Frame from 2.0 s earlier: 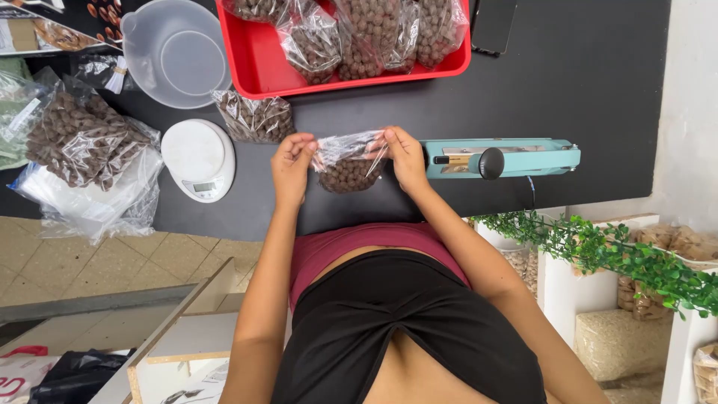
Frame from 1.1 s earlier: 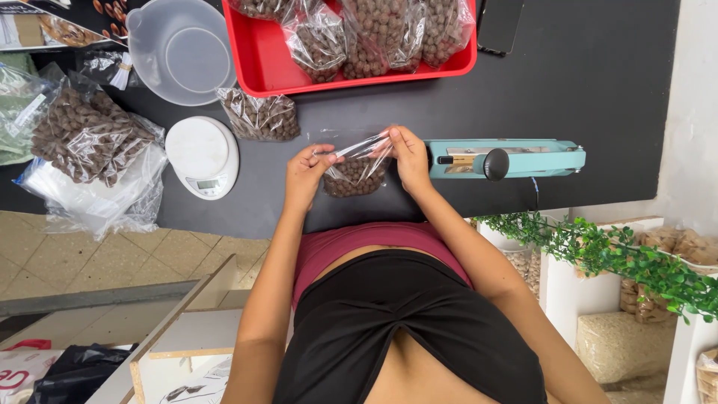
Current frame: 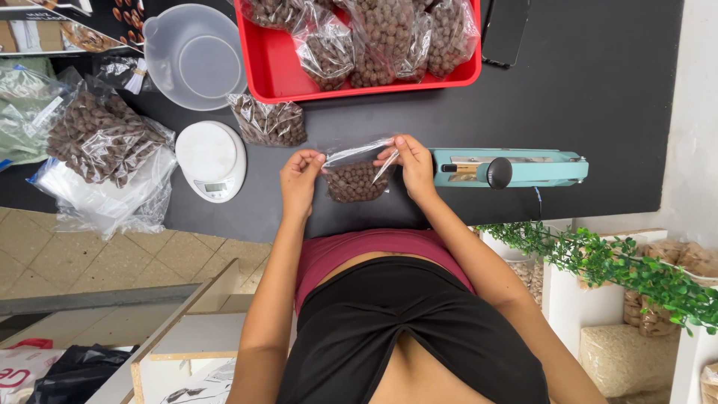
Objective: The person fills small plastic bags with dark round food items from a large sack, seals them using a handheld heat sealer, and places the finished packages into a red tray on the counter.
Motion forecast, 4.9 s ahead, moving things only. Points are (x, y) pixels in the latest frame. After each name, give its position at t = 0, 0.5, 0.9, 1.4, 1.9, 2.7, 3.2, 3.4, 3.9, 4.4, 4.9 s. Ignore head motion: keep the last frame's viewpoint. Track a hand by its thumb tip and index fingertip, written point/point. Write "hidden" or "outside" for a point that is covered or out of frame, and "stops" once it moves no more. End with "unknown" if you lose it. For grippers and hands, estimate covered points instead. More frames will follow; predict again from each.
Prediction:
small clear bag of dark round pieces: (357, 175) (357, 176) (359, 175) (364, 179) (414, 203) (424, 210) (479, 205) (488, 205) (488, 202) (490, 200) (499, 201)
left hand: (321, 155)/(320, 153) (322, 152)/(320, 148) (360, 161)/(363, 138) (360, 155)/(373, 161) (401, 201)/(419, 212) (435, 187)/(453, 180) (485, 165)/(504, 166) (496, 167)/(511, 168) (498, 164)/(513, 165) (504, 164)/(520, 165) (503, 157)/(519, 159)
right hand: (399, 137)/(386, 143) (398, 136)/(387, 142) (398, 136)/(387, 141) (402, 140)/(389, 144) (417, 232)/(427, 176) (419, 225)/(415, 207) (477, 216)/(474, 208) (491, 216)/(486, 210) (490, 213)/(487, 207) (492, 214)/(486, 205) (505, 216)/(500, 211)

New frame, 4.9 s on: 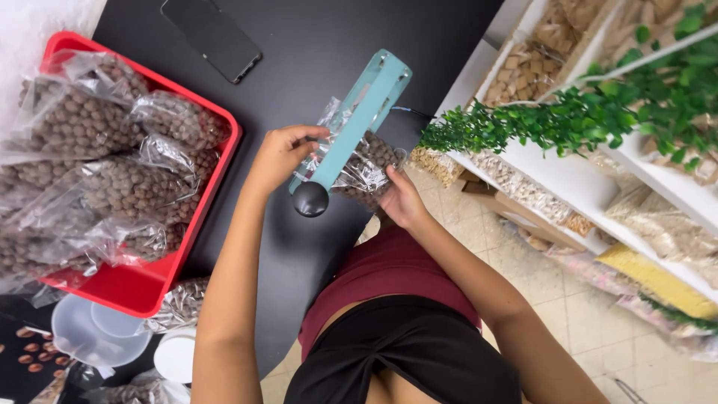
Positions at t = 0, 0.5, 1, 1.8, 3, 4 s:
left hand: (318, 147)/(328, 133) (316, 144)/(329, 121) (319, 138)/(317, 114) (314, 150)/(328, 134) stops
right hand: (389, 162)/(385, 157) (393, 161)/(392, 166) (399, 166)/(392, 168) (399, 167)/(394, 170) (393, 167)/(388, 157) (379, 178)/(373, 166)

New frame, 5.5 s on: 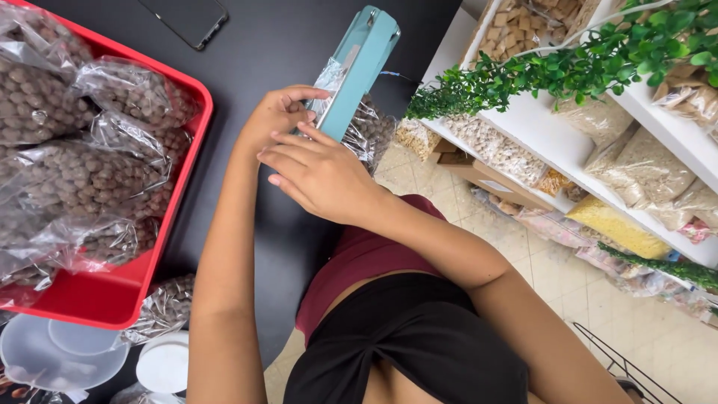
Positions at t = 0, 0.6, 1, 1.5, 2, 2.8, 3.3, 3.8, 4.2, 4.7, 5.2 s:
small clear bag of dark round pieces: (366, 131) (362, 134) (359, 131) (361, 133) (363, 135) (362, 135) (363, 136) (335, 82) (352, 154) (294, 225) (201, 236)
teal heat sealer with black knob: (347, 85) (346, 85) (341, 87) (341, 93) (350, 103) (356, 96) (354, 91) (343, 99) (343, 98) (338, 93) (333, 116)
left hand: (309, 119)/(321, 100) (310, 113)/(318, 91) (309, 110)/(320, 92) (309, 110)/(320, 91) (315, 111)/(325, 91) (311, 110)/(323, 92) (313, 114)/(324, 94) (314, 118)/(325, 95) (342, 133)/(345, 125) (274, 250)/(287, 238) (187, 252)/(186, 242)
right hand: (268, 180)/(262, 156) (259, 172)/(261, 160) (263, 159)/(261, 158) (252, 170)/(261, 162) (255, 183)/(238, 144) (252, 179)/(239, 145) (260, 175)/(238, 149) (302, 157)/(268, 159) (289, 128)/(266, 146) (285, 164)/(272, 171) (277, 192)/(270, 200)

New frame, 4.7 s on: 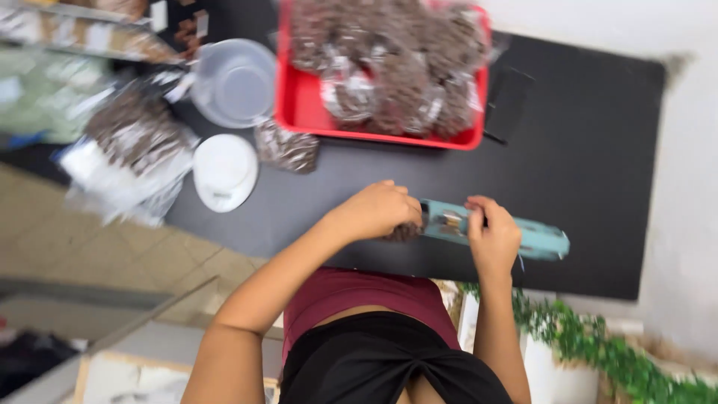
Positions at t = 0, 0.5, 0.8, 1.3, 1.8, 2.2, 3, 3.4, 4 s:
small clear bag of dark round pieces: (405, 229) (369, 162) (358, 160) (346, 159) stops
teal heat sealer with black knob: (494, 229) (483, 237) (428, 228) stops
banded bundle of white paper labels: hidden (178, 89) (178, 89) (178, 89) (228, 171) (268, 236) (306, 342) (301, 347) (259, 380)
left hand: (398, 220)/(413, 227) (370, 157)/(377, 154) (344, 150)/(360, 138) (283, 128)/(289, 113) (199, 89)/(202, 89) (276, 243)/(279, 239) (315, 334)/(310, 324) (308, 335)/(309, 329) (265, 365)/(264, 362)
right hand: (480, 208)/(470, 201) (491, 208)/(481, 205) (403, 239)/(394, 239) (335, 199)/(328, 201) (278, 221)/(273, 223) (284, 219)/(280, 209) (309, 338)/(305, 339) (302, 347)/(302, 344) (261, 362)/(257, 364)

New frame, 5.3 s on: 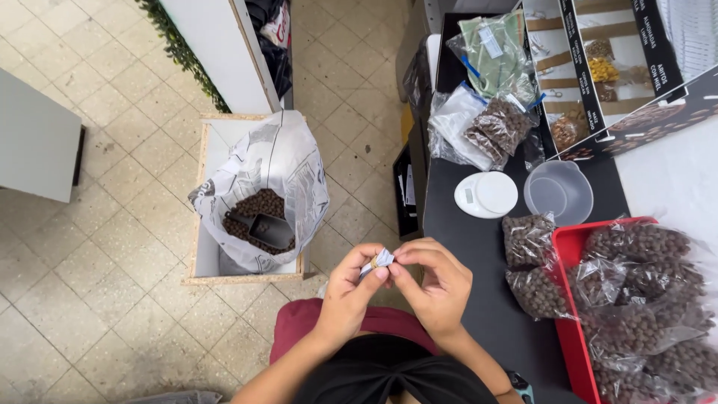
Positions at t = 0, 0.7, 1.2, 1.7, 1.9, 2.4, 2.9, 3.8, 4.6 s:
banded bundle of white paper labels: (377, 263) (384, 264) (388, 268) (437, 285) (470, 300) (522, 319) (546, 273) (517, 162) (517, 162)
white paper label strip: hidden hidden hidden hidden hidden hidden hidden (538, 329) (545, 305)
white paper label strip: hidden hidden hidden hidden hidden hidden hidden (542, 323) (559, 288)
left hand: (385, 269)/(388, 258) (387, 259)/(403, 259) (386, 260)/(407, 260) (438, 275)/(454, 283) (470, 292)/(482, 302) (525, 314)/(536, 322) (540, 272)/(547, 284) (558, 254)/(564, 255) (557, 288)/(563, 294)
right hand: (389, 263)/(397, 261) (395, 255)/(402, 257) (400, 252)/(403, 257) (463, 272)/(463, 277) (492, 291)/(494, 296) (541, 318)/(544, 325) (577, 274)/(572, 279) (543, 340)/(546, 342) (543, 304)/(547, 303)

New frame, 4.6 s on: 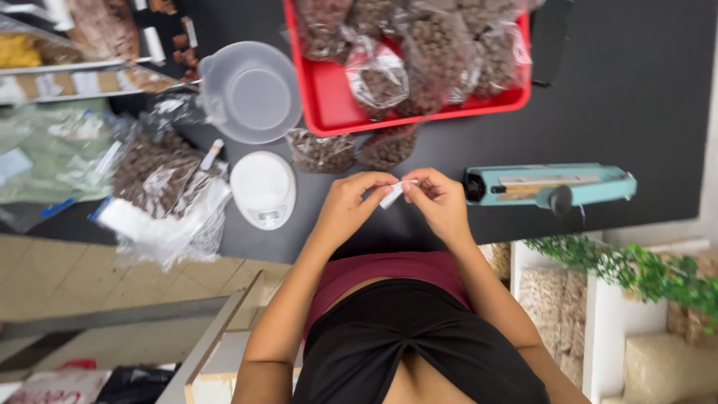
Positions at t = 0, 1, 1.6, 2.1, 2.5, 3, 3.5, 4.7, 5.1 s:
white paper label strip: (406, 183) (422, 168) (440, 160) (428, 136) (399, 133) (398, 133) (391, 135) hidden hidden
white paper label strip: (392, 195) (341, 216) (348, 217) stops
left hand: (391, 190)/(397, 183) (335, 199)/(337, 196) (374, 152)/(367, 153) (374, 148)/(375, 148) (389, 159)/(384, 136) (386, 151)/(382, 134) (386, 148)/(387, 130) (385, 138)/(385, 136) (382, 139)/(385, 133)
right hand: (405, 186)/(404, 179) (438, 167)/(435, 165) (451, 162)/(452, 161) (446, 133)/(440, 130) (410, 135)/(407, 131) (409, 123)/(413, 126) (404, 132)/(409, 134) (398, 145)/(395, 135) (401, 138)/(401, 132)

